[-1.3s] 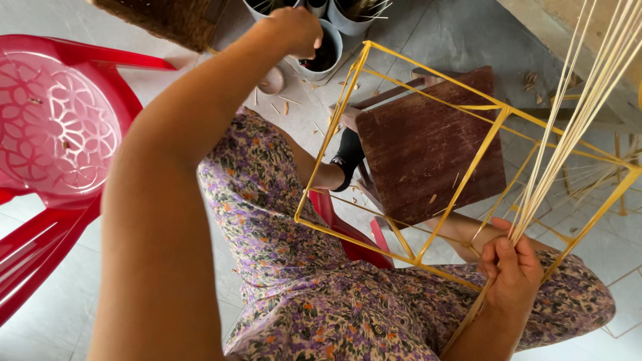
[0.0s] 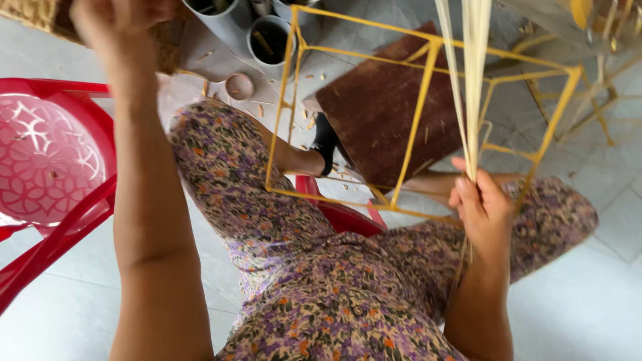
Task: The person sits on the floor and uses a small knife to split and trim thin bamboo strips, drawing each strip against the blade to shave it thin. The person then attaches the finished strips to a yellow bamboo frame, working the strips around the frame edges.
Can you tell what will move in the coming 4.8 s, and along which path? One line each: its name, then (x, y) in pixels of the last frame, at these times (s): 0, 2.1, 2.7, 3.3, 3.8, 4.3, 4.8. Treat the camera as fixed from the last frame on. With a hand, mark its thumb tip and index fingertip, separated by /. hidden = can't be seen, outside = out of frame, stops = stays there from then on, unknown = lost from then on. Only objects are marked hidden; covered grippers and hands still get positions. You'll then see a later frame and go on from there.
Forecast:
bundle of thin bamboo strips: (471, 130) (297, 142) (352, 143) (356, 164) (341, 148) (352, 137) (344, 152)
small knife with red and black handle: hidden (462, 227) (445, 218) (409, 150) (431, 160) (443, 162) (445, 162)
left hand: outside outside/(422, 2) (373, 126)/(370, 119) (372, 148)/(375, 135) (354, 139)/(351, 113) (368, 161)/(369, 150) (389, 182)/(388, 168)
right hand: (461, 181)/(460, 163) (443, 222)/(438, 209) (426, 213)/(417, 202) (384, 140)/(381, 139) (410, 145)/(407, 146) (430, 140)/(427, 141) (430, 140)/(425, 136)

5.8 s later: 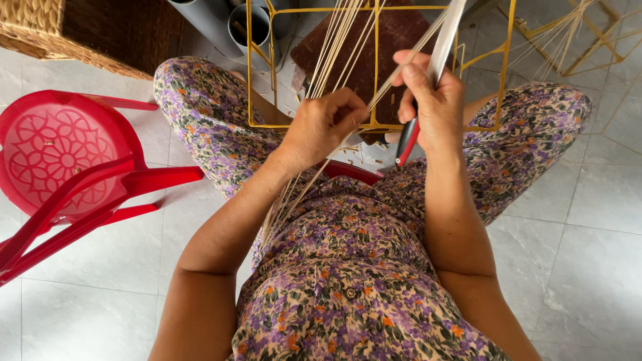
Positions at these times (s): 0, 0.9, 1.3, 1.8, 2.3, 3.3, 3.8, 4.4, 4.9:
small knife with red and black handle: (429, 85) (423, 113) (484, 91) (570, 118) (572, 128) (481, 153) (467, 148) (432, 144) (421, 148)
single thin bamboo strip: (386, 85) (323, 70) (316, 58) (326, 54) (348, 40) (356, 56) (356, 98) (393, 109) (401, 112)
left hand: (363, 114)/(360, 111) (306, 56)/(299, 45) (262, 48)/(264, 48) (186, 29)/(188, 34) (230, 33)/(233, 32) (410, 123)/(411, 114) (359, 99)/(355, 81) (392, 126)/(393, 89) (400, 127)/(399, 94)
right hand: (411, 70)/(403, 63) (402, 115)/(391, 112) (443, 98)/(440, 102) (560, 86)/(561, 94) (602, 87)/(605, 75) (456, 148)/(465, 146) (456, 158)/(446, 143) (449, 152)/(433, 82) (432, 158)/(423, 97)

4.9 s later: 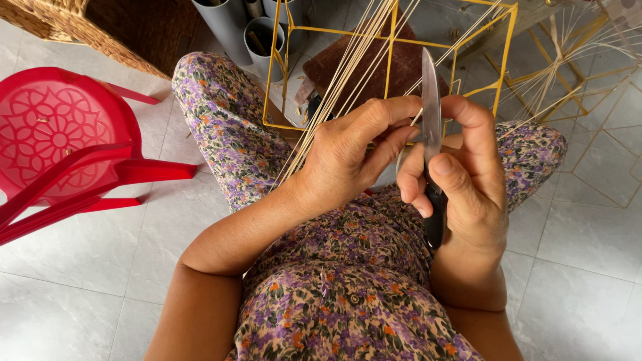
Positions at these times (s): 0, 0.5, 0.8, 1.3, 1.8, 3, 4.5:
left hand: (411, 133)/(417, 101) (408, 127)/(420, 96) (407, 128)/(422, 97) (413, 127)/(423, 100) (415, 126)/(421, 101) (408, 119)/(416, 104) (408, 120)/(398, 114)
right hand: (444, 156)/(435, 108) (438, 149)/(435, 108) (432, 149)/(434, 110) (449, 157)/(433, 111) (446, 160)/(434, 112) (441, 144)/(434, 101) (431, 153)/(428, 122)

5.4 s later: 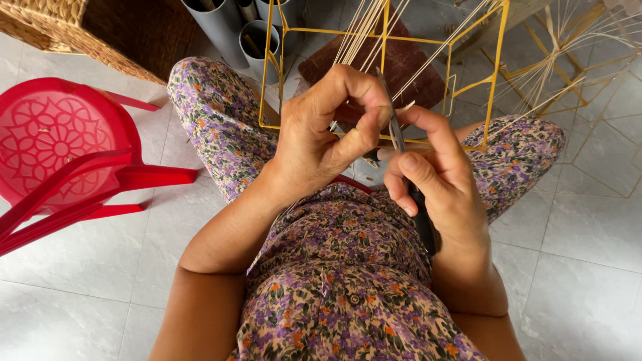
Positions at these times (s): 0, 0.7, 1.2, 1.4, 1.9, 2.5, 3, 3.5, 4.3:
small knife with red and black handle: (404, 160) (403, 157) (410, 151) (410, 150) (476, 142) (587, 226) (322, 199) (387, 193) (360, 150)
single thin bamboo strip: (396, 110) (391, 132) (395, 121) (400, 119) (402, 108) (393, 102) (358, 100) (320, 98) (357, 92)
left hand: (389, 117)/(378, 93) (377, 152)/(375, 140) (364, 129)/(356, 121) (367, 136)/(357, 124) (326, 114)/(322, 102) (304, 81)/(302, 65) (349, 114)/(355, 129) (304, 108)/(322, 91) (327, 131)/(342, 131)
right hand: (406, 152)/(400, 115) (392, 162)/(408, 117) (389, 155)/(431, 114) (390, 151)/(427, 112) (473, 143)/(492, 89) outside/(620, 228) (323, 222)/(305, 184) (380, 211)/(368, 165) (352, 161)/(352, 99)

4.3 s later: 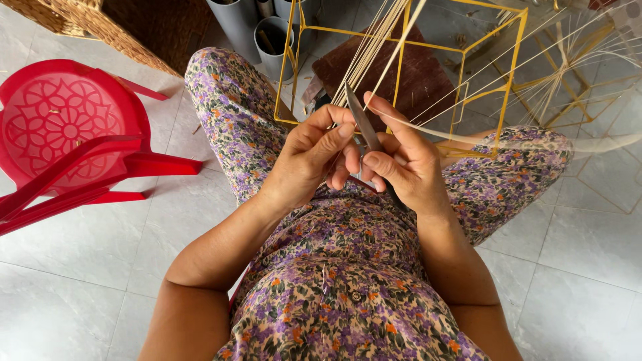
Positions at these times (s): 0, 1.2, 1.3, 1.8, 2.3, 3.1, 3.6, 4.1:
small knife with red and black handle: (375, 148) (398, 144) (401, 146) (416, 152) (414, 148) (515, 117) (552, 125) hidden
single thin bamboo strip: (376, 90) (404, 99) (409, 100) (423, 105) (431, 112) (458, 129) (446, 107) (358, 78)
left hand: (344, 127)/(358, 128) (369, 122)/(375, 131) (367, 120)/(373, 129) (380, 124)/(387, 134) (389, 137)/(393, 150) (353, 164)/(350, 174) (306, 155)/(305, 168) (307, 134)/(312, 133)
right hand: (367, 158)/(371, 97) (388, 147)/(400, 100) (393, 150)/(403, 104) (407, 155)/(425, 109) (401, 150)/(418, 114) (498, 116)/(509, 100) (560, 121)/(583, 93) unknown

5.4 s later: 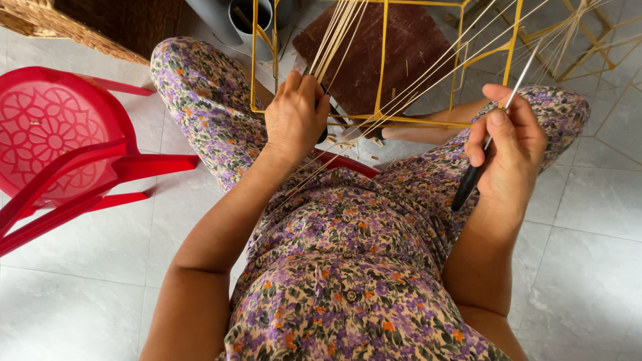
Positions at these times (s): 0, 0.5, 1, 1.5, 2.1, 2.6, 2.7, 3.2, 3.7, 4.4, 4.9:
bundle of thin bamboo strips: (321, 65) (321, 68) (328, 50) (324, 59) (327, 53) (329, 50) (328, 51) (324, 57) (325, 51) (325, 64) (326, 56)
small knife with red and black handle: (492, 135) (489, 135) (491, 136) (484, 135) (482, 134) (482, 135) (479, 135) (477, 134) (476, 135) (461, 134) (451, 133)
left hand: (325, 95)/(315, 96) (348, 98)/(343, 91) (335, 79)/(328, 72) (327, 76)/(316, 76) (356, 74)/(353, 70) (330, 63)/(322, 65) (329, 63)/(321, 66) (356, 74)/(350, 73) (335, 68)/(324, 68) (333, 61)/(326, 62) (368, 69)/(374, 62)
right hand: (498, 111)/(490, 96) (491, 115)/(486, 98) (491, 117)/(487, 98) (485, 116)/(479, 98) (481, 115)/(474, 98) (479, 116)/(473, 99) (478, 117)/(472, 100) (476, 117)/(469, 100) (474, 118)/(467, 102) unknown

